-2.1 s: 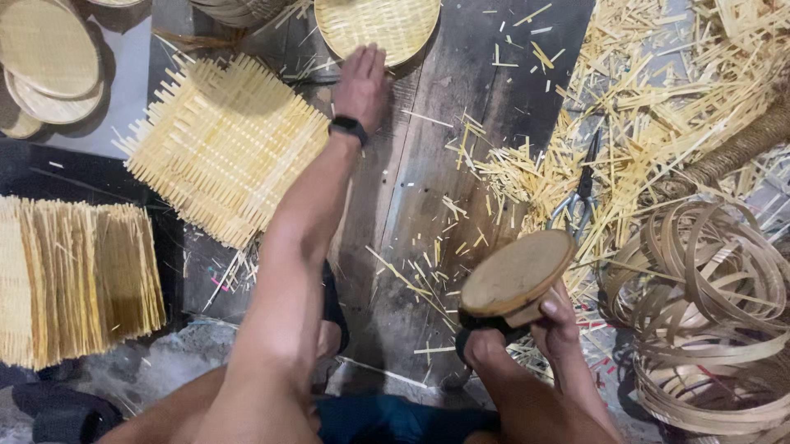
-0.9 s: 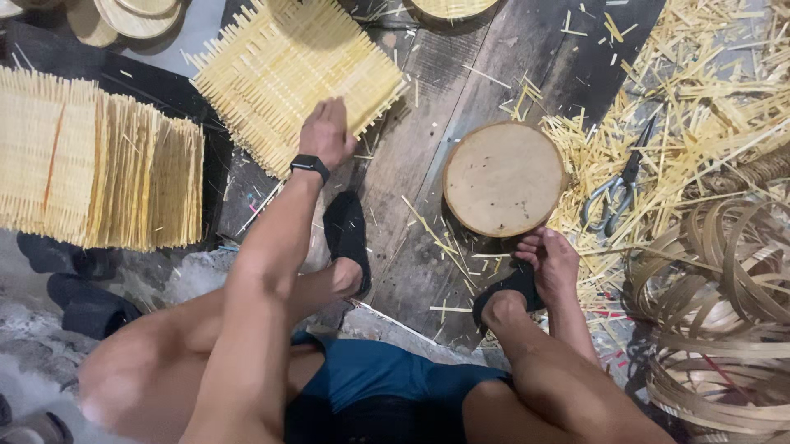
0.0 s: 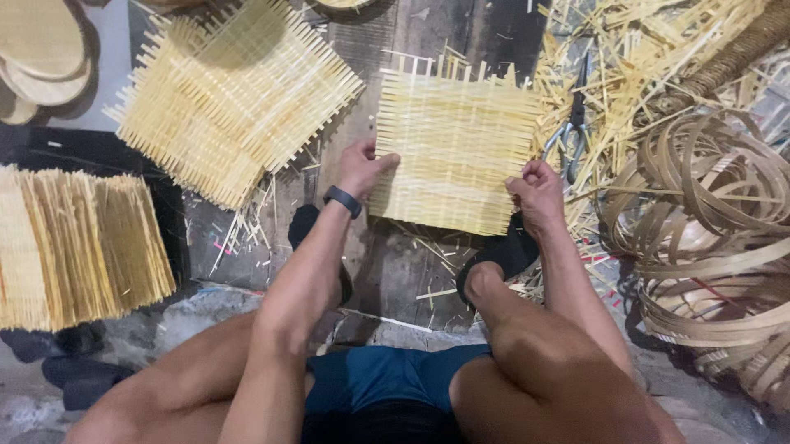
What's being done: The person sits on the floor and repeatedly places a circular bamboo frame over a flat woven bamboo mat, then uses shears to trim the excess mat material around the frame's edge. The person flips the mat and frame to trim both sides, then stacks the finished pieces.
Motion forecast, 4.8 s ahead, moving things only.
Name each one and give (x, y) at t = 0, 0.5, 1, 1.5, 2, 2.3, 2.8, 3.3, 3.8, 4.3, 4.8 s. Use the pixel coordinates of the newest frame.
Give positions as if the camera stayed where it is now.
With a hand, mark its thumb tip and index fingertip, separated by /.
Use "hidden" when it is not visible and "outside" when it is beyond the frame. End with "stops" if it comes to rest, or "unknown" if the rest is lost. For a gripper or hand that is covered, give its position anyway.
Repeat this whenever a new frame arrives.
thin bamboo hoop: hidden hidden (739, 202) (786, 212) (465, 186) (461, 177) (452, 141) (452, 150) (451, 156) (454, 154) (452, 162)
left hand: (395, 155)/(381, 141) (394, 154)/(382, 139) (337, 131)/(306, 117) (538, 232)/(539, 175) (344, 142)/(372, 156) (369, 110)/(375, 138) (376, 121)/(376, 126) (391, 148)/(384, 139) (392, 151)/(384, 139) (391, 150)/(384, 141) (449, 98)/(449, 88)
right hand: (508, 181)/(521, 173) (666, 169)/(692, 159) (677, 215)/(701, 216) outside (608, 120)/(552, 149) (564, 126)/(550, 169) (526, 151)/(532, 143) (514, 158)/(521, 151) (514, 163)/(521, 160) (515, 163)/(524, 159) (405, 215)/(413, 168)

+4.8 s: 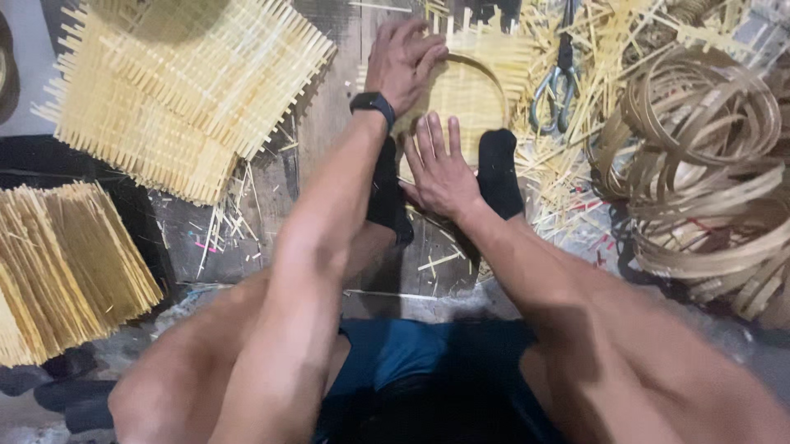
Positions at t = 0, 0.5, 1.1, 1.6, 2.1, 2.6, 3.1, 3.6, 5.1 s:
round wooden mold with handle: hidden hidden hidden hidden (487, 67) (450, 133) (455, 112) (451, 110) (444, 117)
woven bamboo mat: (451, 109) (445, 109) (447, 110) (443, 124) (509, 83) (455, 132) (459, 109) (457, 111) (450, 119)
thin bamboo hoop: (449, 121) (444, 113) (446, 112) (442, 125) (494, 74) (451, 135) (455, 112) (451, 111) (444, 119)
large metal shears: (563, 68) (563, 68) (563, 68) (563, 68) (563, 68) (563, 68) (563, 68) (567, 67) (521, 102)
left hand: (441, 48)/(440, 37) (444, 37)/(444, 40) (446, 32)/(428, 13) (393, 82)/(390, 97) (443, 119)/(451, 86) (384, 162)/(382, 149) (385, 114)/(380, 89) (451, 154)/(448, 81) (467, 148)/(435, 78)
right hand: (403, 183)/(408, 132) (461, 60)/(470, 25) outside/(441, 15) (417, 59)/(436, 56) (642, 125)/(662, 99) (422, 161)/(445, 87) (428, 145)/(452, 73) (547, 124)/(573, 106) (538, 122)/(556, 120)

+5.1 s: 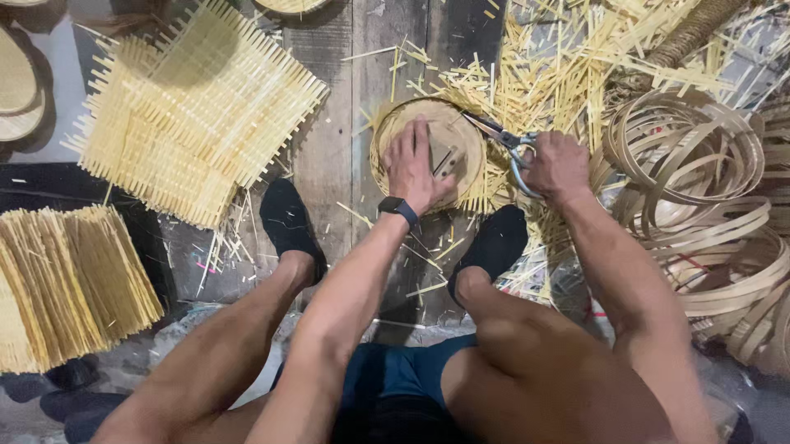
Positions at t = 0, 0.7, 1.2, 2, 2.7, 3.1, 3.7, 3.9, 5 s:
round wooden mold with handle: (428, 153) (427, 158) (423, 157) (416, 163) (418, 166) (413, 162) (422, 164) (420, 166) (418, 170)
woven bamboo mat: (432, 155) (424, 164) (421, 157) (413, 163) (418, 163) (414, 160) (422, 162) (420, 166) (418, 170)
thin bamboo hoop: (428, 154) (427, 159) (423, 158) (416, 164) (418, 166) (413, 162) (422, 164) (420, 166) (418, 170)
large metal shears: (504, 138) (501, 136) (499, 132) (492, 136) (495, 141) (494, 140) (482, 132) (491, 137) (550, 125)
left hand: (451, 180)/(418, 118) (450, 180)/(429, 124) (433, 192)/(434, 122) (447, 181)/(388, 136) (421, 208)/(422, 131) (443, 192)/(410, 124) (433, 197)/(423, 127) (423, 204)/(436, 137) (445, 188)/(432, 139)
right hand: (522, 156)/(541, 154) (518, 154)/(535, 145) (514, 149)/(538, 137) (502, 157)/(529, 138) (524, 154)/(535, 142) (518, 149)/(528, 135) (512, 148)/(523, 125) (509, 150)/(530, 139) (526, 134)/(537, 146)

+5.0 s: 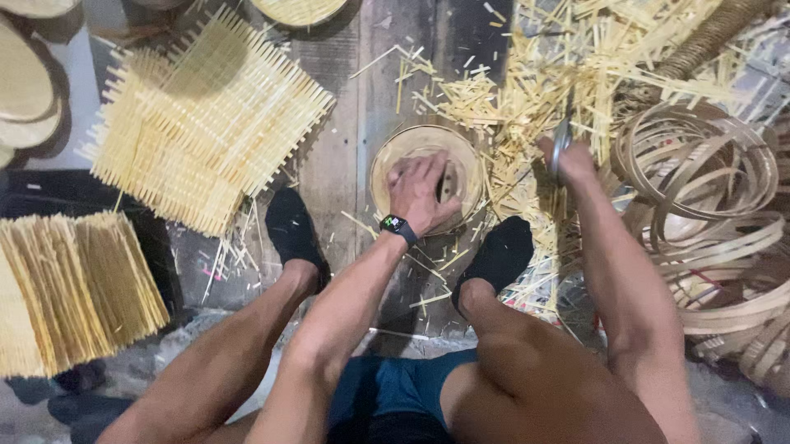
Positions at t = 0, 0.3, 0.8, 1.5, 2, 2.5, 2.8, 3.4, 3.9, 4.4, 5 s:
round wooden mold with handle: (427, 179) (426, 175) (432, 176) (448, 187) (447, 185) (448, 186) (452, 167) (477, 167) (539, 177) (534, 192) (530, 216)
woven bamboo mat: (427, 179) (429, 174) (440, 175) (452, 186) (452, 184) (450, 187) (455, 168) (472, 164) (432, 167) (411, 159) outside
thin bamboo hoop: (427, 179) (429, 174) (440, 175) (452, 186) (452, 184) (450, 187) (455, 168) (473, 166) (432, 167) (411, 159) outside
large metal shears: (563, 133) (577, 230) (607, 52) (551, 117) stops
left hand: (455, 198)/(441, 148) (455, 177)/(431, 143) (454, 175)/(428, 134) (466, 130)/(461, 128) (414, 124)/(409, 127) (400, 173)/(392, 170) (420, 210)/(422, 211) (441, 192)/(435, 167) (382, 126)/(386, 125) (466, 189)/(461, 166) (321, 39)/(331, 12)
right hand: (539, 140)/(551, 153) (568, 237)/(586, 241) (584, 69)/(621, 85) (498, 170)/(500, 173) (499, 186)/(506, 187) (497, 191)/(499, 196) (488, 204)/(484, 205) (477, 184)/(479, 161) (588, 188)/(554, 154) (568, 204)/(557, 175) (563, 227)/(555, 208)

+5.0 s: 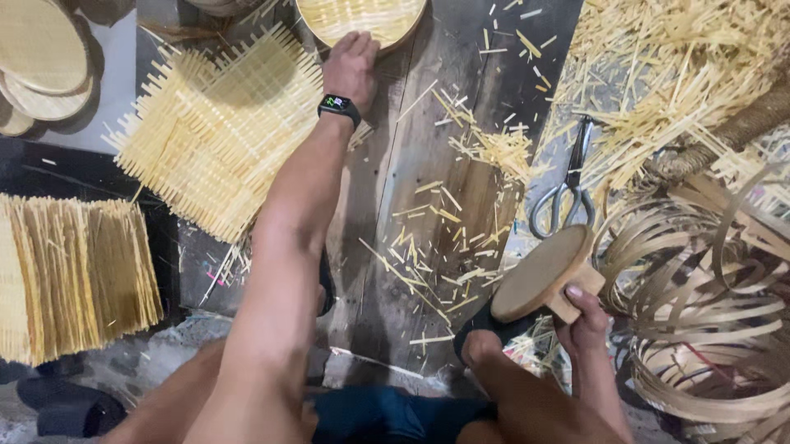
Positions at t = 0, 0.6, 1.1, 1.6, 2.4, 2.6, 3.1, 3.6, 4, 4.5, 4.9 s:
round wooden mold with handle: (543, 274) (520, 253) (457, 213) (457, 254) hidden hidden hidden hidden hidden hidden hidden
woven bamboo mat: (267, 117) (267, 117) (267, 117) (417, 147) (443, 189) (441, 190) (470, 221) stops
thin bamboo hoop: (758, 234) (758, 234) (758, 234) (758, 234) (758, 234) (789, 206) outside (530, 257) (497, 194) (472, 207) (466, 208)
left hand: (361, 68)/(376, 45) (435, 156)/(434, 153) (336, 164)/(319, 129) (382, 242)/(397, 224) (394, 198)/(385, 184) (392, 197)/(376, 179) (493, 191)/(490, 142) (437, 177)/(434, 201) (433, 183)/(447, 187) (396, 176)/(400, 171) (405, 190)/(402, 178)
right hand: (575, 291)/(567, 268) (568, 271)/(543, 231) (501, 234)/(488, 233) (543, 227)/(521, 220) (584, 221)/(609, 210) (716, 236)/(750, 234) outside (660, 216)/(663, 262) (577, 219)/(577, 189) (566, 205)/(556, 202) (533, 213)/(540, 193)

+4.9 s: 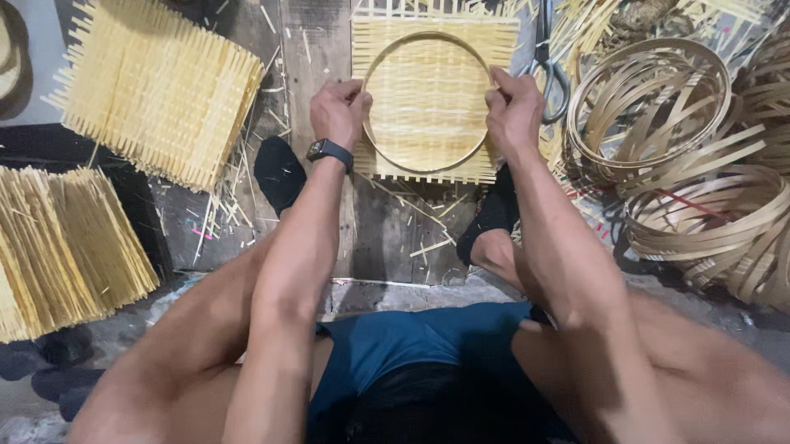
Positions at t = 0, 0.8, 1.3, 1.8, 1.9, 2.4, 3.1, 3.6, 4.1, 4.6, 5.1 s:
woven bamboo mat: (430, 94) (430, 94) (430, 94) (440, 104) (441, 103) (434, 107) (427, 124) (441, 111) (445, 127) (436, 154) (430, 143)
thin bamboo hoop: (428, 102) (431, 105) (430, 108) (437, 110) (440, 108) (434, 108) (430, 123) (441, 114) (444, 129) (435, 153) (426, 145)
left hand: (366, 95)/(359, 83) (371, 101)/(362, 95) (368, 102)/(362, 96) (436, 47)/(433, 39) (439, 46)/(436, 41) (435, 36)/(433, 43) (382, 95)/(372, 90) (390, 78)/(369, 53) (442, 75)/(430, 56) (409, 180)/(431, 164) (354, 149)/(347, 125)
right hand: (494, 94)/(497, 73) (493, 95)/(499, 90) (492, 101)/(498, 96) (393, 180)/(404, 125) (398, 178)/(406, 123) (458, 43)/(461, 62) (389, 68)/(412, 66) (390, 143)/(406, 85) (398, 177)/(398, 143) (544, 141)/(561, 112) (401, 180)/(397, 107)

